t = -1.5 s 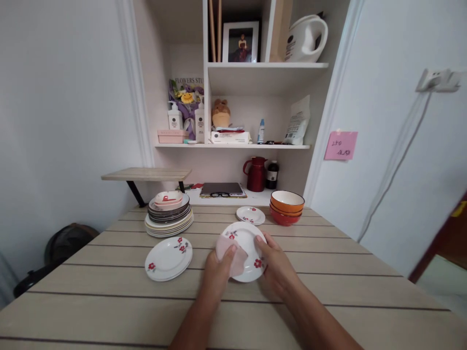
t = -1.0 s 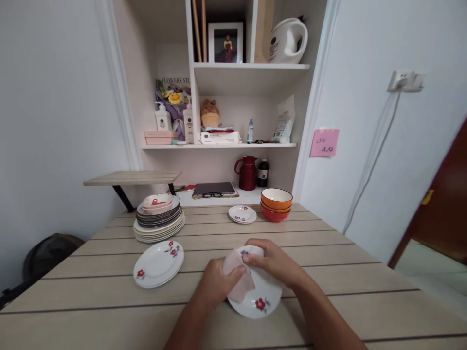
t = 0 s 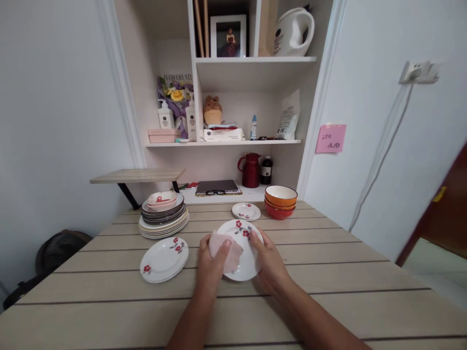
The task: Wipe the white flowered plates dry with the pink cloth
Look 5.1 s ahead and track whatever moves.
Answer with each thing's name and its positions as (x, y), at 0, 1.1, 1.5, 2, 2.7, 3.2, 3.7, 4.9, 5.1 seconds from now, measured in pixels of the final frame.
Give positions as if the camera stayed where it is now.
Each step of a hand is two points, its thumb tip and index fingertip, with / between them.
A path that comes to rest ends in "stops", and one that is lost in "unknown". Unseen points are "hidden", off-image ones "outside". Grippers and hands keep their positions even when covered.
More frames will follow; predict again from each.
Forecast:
white plate with red flowers: (239, 250) (239, 256) (237, 248) (233, 243) (241, 254) (239, 245) (244, 256) (244, 262) (244, 255)
left hand: (229, 241)/(220, 237) (236, 250)/(232, 242) (232, 242)/(226, 236) (228, 243)/(224, 239) (237, 251)/(234, 248) (235, 245)/(233, 238) (239, 251)/(238, 245) (237, 246)/(232, 240) (236, 244)/(236, 240)
right hand: (251, 231)/(246, 228) (246, 243)/(247, 249) (248, 236)/(245, 235) (243, 240)/(241, 229) (249, 241)/(248, 242) (249, 235)/(247, 226) (251, 235)/(256, 221) (245, 242)/(243, 243) (251, 236)/(248, 235)

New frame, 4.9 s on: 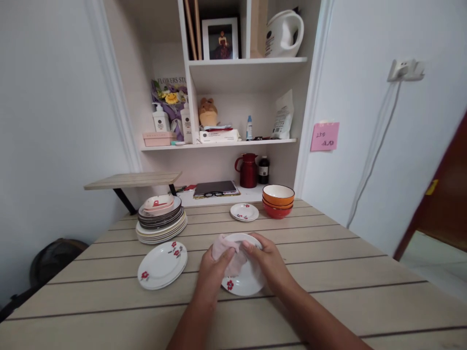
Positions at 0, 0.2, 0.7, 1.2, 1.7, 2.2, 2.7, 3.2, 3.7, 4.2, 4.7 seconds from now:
white plate with red flowers: (243, 264) (243, 257) (240, 252) (244, 261) (246, 254) (240, 252) (240, 252) (239, 250) (235, 246) (239, 253) (241, 249)
left hand: (235, 248)/(231, 242) (234, 246)/(235, 242) (232, 246)/(234, 244) (241, 256)/(238, 248) (237, 250)/(237, 241) (232, 250)/(230, 243) (230, 259)/(236, 250) (235, 250)/(228, 239) (229, 246)/(226, 242) (226, 259)/(235, 250) (236, 257)/(234, 248)
right hand: (243, 243)/(242, 244) (249, 237)/(246, 236) (249, 235)/(247, 230) (246, 249)/(247, 248) (250, 237)/(250, 237) (246, 242)/(246, 231) (252, 245)/(244, 244) (249, 243)/(248, 242) (247, 240)/(243, 232) (252, 249)/(237, 246) (249, 244)/(246, 246)

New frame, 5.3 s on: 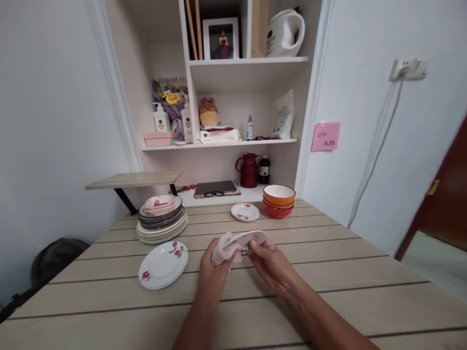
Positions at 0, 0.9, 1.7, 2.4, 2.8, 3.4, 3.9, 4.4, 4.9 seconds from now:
white plate with red flowers: (241, 245) (248, 257) (243, 248) (227, 241) (231, 248) (227, 242) (235, 246) stops
pink cloth: (226, 249) (239, 261) (230, 250) (218, 249) (220, 246) (215, 248) (222, 249) (228, 250) (226, 249)
left hand: (236, 249)/(230, 238) (234, 262)/(242, 255) (236, 250)/(231, 240) (221, 249)/(222, 241) (225, 244)/(221, 235) (218, 241)/(216, 238) (226, 247)/(225, 243) (235, 251)/(232, 243) (233, 246)/(231, 240)
right hand: (251, 242)/(249, 238) (257, 252)/(248, 249) (255, 245)/(252, 242) (233, 238)/(227, 241) (238, 238)/(242, 243) (235, 235)/(233, 226) (241, 235)/(245, 221) (241, 245)/(240, 246) (244, 234)/(241, 230)

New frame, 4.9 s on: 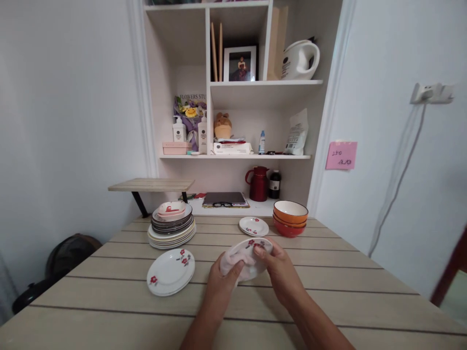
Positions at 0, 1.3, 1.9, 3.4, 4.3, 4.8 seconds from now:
pink cloth: (235, 262) (234, 261) hidden (237, 271) (233, 268) (236, 265)
left hand: (242, 260)/(240, 253) (238, 257)/(214, 236) unknown
right hand: (255, 248)/(252, 244) (255, 247)/(251, 241) (255, 247)/(252, 241) (254, 247)/(253, 245) (250, 257)/(242, 258) (253, 250)/(253, 253)

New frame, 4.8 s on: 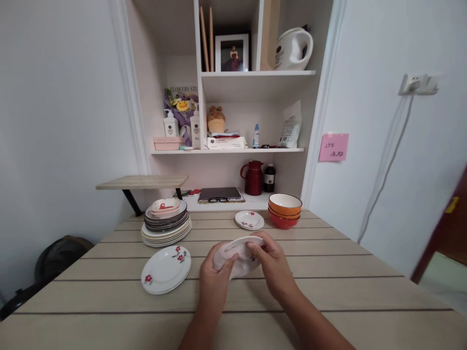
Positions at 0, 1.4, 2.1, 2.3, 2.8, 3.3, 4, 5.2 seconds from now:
pink cloth: (231, 260) (239, 270) (226, 259) (228, 259) (229, 261) (229, 263) (227, 258) (236, 268)
left hand: (235, 253)/(229, 245) (233, 266)/(242, 256) (227, 264)/(230, 250) (229, 253)/(225, 245) (230, 250)/(227, 245) (228, 262)/(234, 252) (230, 254)/(225, 246) (227, 267)/(239, 254)
right hand: (249, 244)/(248, 247) (256, 255)/(241, 252) (248, 254)/(245, 258) (247, 251)/(246, 250) (248, 246)/(245, 235) (254, 249)/(242, 250) (249, 247)/(247, 250) (253, 254)/(237, 250)

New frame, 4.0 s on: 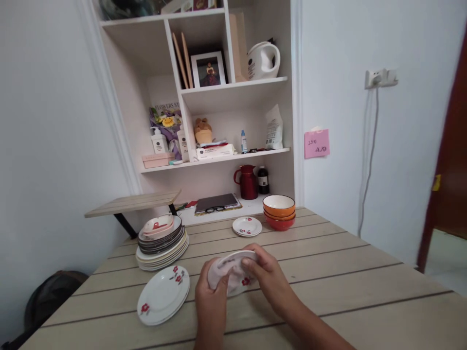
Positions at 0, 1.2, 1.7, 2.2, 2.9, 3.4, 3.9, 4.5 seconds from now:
pink cloth: (225, 274) (234, 284) (229, 276) (227, 276) (230, 280) (230, 280) (228, 276) (230, 287)
left hand: (227, 269)/(221, 261) (226, 283)/(236, 268) (230, 274)/(226, 264) (229, 267)/(226, 262) (223, 279)/(230, 266) (227, 282)/(232, 269) (231, 268)/(228, 261) (227, 279)/(234, 268)
right hand: (244, 259)/(243, 263) (250, 266)/(233, 264) (246, 260)/(246, 259) (247, 253)/(248, 247) (246, 263)/(235, 253) (247, 266)/(239, 270) (252, 251)/(250, 253) (253, 262)/(245, 252)

